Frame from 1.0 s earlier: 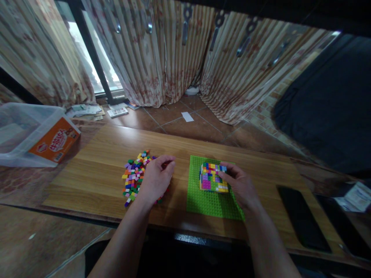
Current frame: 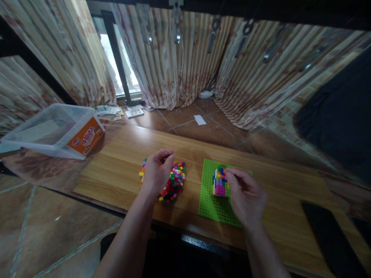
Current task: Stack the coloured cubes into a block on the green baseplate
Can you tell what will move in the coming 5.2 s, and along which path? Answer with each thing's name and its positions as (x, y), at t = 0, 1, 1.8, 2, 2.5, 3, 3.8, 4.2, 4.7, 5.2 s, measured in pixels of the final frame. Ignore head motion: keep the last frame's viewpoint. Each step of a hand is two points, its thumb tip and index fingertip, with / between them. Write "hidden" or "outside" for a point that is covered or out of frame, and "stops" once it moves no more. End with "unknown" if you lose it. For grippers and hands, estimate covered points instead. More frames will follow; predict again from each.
small yellow brick: hidden hidden (186, 177) (190, 169) (244, 175) (237, 180) (243, 178) (236, 177) hidden hidden
left hand: (176, 157)/(175, 153) (167, 156)/(168, 153) (171, 157)/(172, 155) (172, 157)/(174, 154) (191, 167)/(195, 165) (205, 177)/(211, 176) (204, 177)/(211, 178) (202, 175)/(208, 175) (188, 168)/(193, 166) (186, 172)/(188, 174)
right hand: (228, 174)/(225, 172) (183, 168)/(181, 167) (190, 177)/(183, 175) (195, 173)/(187, 169) (246, 174)/(244, 173) (239, 181)/(236, 182) (245, 177)/(243, 178) (237, 175)/(236, 172) (234, 175)/(236, 173) (247, 172)/(243, 171)

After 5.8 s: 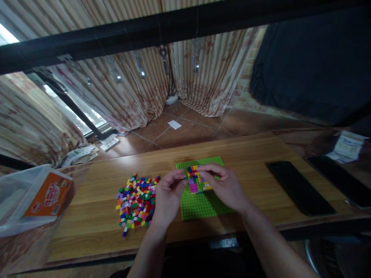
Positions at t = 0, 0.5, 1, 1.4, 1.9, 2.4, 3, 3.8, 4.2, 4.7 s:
small green brick: (186, 177) (196, 179) (209, 172) (207, 172) (206, 173) hidden hidden hidden hidden hidden
left hand: (186, 182)/(184, 174) (195, 182)/(193, 170) (189, 180)/(185, 173) (191, 184)/(190, 177) (192, 184)/(191, 177) (191, 184)/(191, 177) (192, 187)/(193, 177) (138, 189)/(142, 186) (141, 188)/(143, 190) (144, 185)/(145, 182)
right hand: (200, 173)/(195, 172) (198, 178)/(194, 181) (211, 173)/(208, 173) (208, 172)/(207, 170) (207, 174)/(207, 165) (208, 168)/(208, 165) (207, 169)/(207, 167) (207, 173)/(210, 172) stops

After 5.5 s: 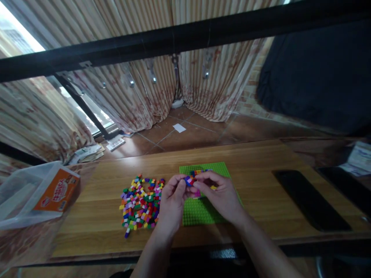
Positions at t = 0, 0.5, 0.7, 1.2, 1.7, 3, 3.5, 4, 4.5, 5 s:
small red brick: (193, 181) (199, 180) (202, 179) (221, 169) (214, 175) (213, 174) (214, 177) hidden hidden hidden
small blue brick: (187, 181) (194, 179) (196, 179) (191, 177) (185, 177) (192, 181) (191, 180) (197, 185) (199, 187) (191, 183)
small pink brick: hidden hidden hidden (194, 178) (188, 176) (195, 182) (194, 181) (201, 183) (203, 185) (221, 175)
left hand: (189, 181)/(190, 179) (198, 181)/(197, 181) (201, 181)/(201, 183) (194, 179)/(194, 179) (190, 178)/(188, 179) (198, 182)/(195, 184) (196, 183)/(194, 183) (202, 189)/(200, 188) (202, 191)/(203, 192) (196, 186)/(195, 188)
right hand: (195, 183)/(195, 181) (199, 183)/(197, 185) (200, 182)/(201, 189) (220, 170)/(216, 170) (215, 177)/(212, 177) (212, 173)/(211, 172) (224, 163)/(221, 169) (200, 183)/(199, 184) (201, 184)/(203, 192) (221, 176)/(221, 178)

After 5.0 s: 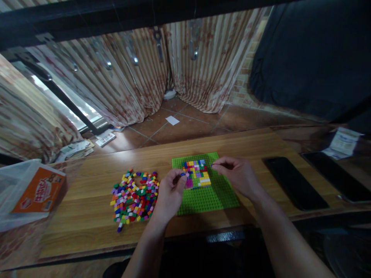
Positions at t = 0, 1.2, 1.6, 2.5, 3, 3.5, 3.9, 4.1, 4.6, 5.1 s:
small blue brick: (183, 175) (185, 176) (185, 175) (190, 179) (185, 174) stops
small pink brick: (212, 165) (204, 169) (209, 167) (195, 175) (209, 167) (206, 170) stops
left hand: (187, 177)/(186, 179) (187, 179)/(188, 179) (189, 178)/(188, 178) (195, 181)/(194, 180) (190, 177)/(188, 173) stops
right hand: (212, 166)/(212, 168) (203, 168)/(205, 171) (207, 167)/(210, 169) (194, 175)/(195, 180) (210, 167)/(208, 169) (206, 170)/(205, 172) (205, 171)/(205, 171) (205, 171)/(206, 171) (206, 165)/(206, 169) (204, 167)/(204, 169)

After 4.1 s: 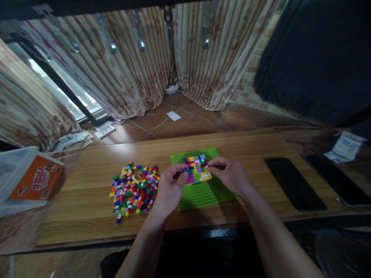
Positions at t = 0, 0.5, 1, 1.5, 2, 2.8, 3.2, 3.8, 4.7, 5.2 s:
small blue brick: (186, 170) (186, 170) (186, 170) (188, 170) (190, 171) (201, 167) stops
left hand: (190, 174)/(189, 171) (189, 174)/(189, 170) (190, 175)/(189, 171) (192, 174)/(191, 170) (192, 173)/(191, 169) (192, 177)/(196, 171) (195, 176)/(198, 171) (198, 176)/(200, 171) (197, 177)/(200, 171) (188, 174)/(192, 168)
right hand: (206, 167)/(207, 167) (208, 162)/(207, 166) (206, 163)/(206, 165) (206, 163)/(205, 166) (196, 171)/(195, 171) (205, 167)/(202, 167) (206, 164)/(205, 160) (204, 163)/(204, 160) (200, 161)/(201, 159) (214, 150)/(212, 158)

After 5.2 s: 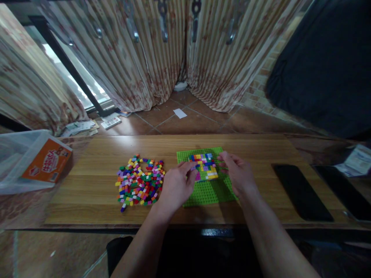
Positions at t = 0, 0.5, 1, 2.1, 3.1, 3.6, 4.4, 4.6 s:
small teal-green brick: hidden hidden hidden (170, 179) (209, 164) stops
left hand: (194, 171)/(198, 166) (150, 157)/(153, 153) (138, 159)/(142, 155) (146, 161)/(151, 157) (182, 173)/(188, 171) (179, 171)/(186, 172) (158, 171)/(165, 170) (161, 173)/(165, 175)
right hand: (223, 150)/(219, 158) (170, 191)/(166, 194) (151, 209)/(151, 198) (168, 181)/(166, 178) (211, 164)/(210, 165) (209, 164)/(211, 163) (216, 156)/(217, 158) (217, 156)/(218, 157)

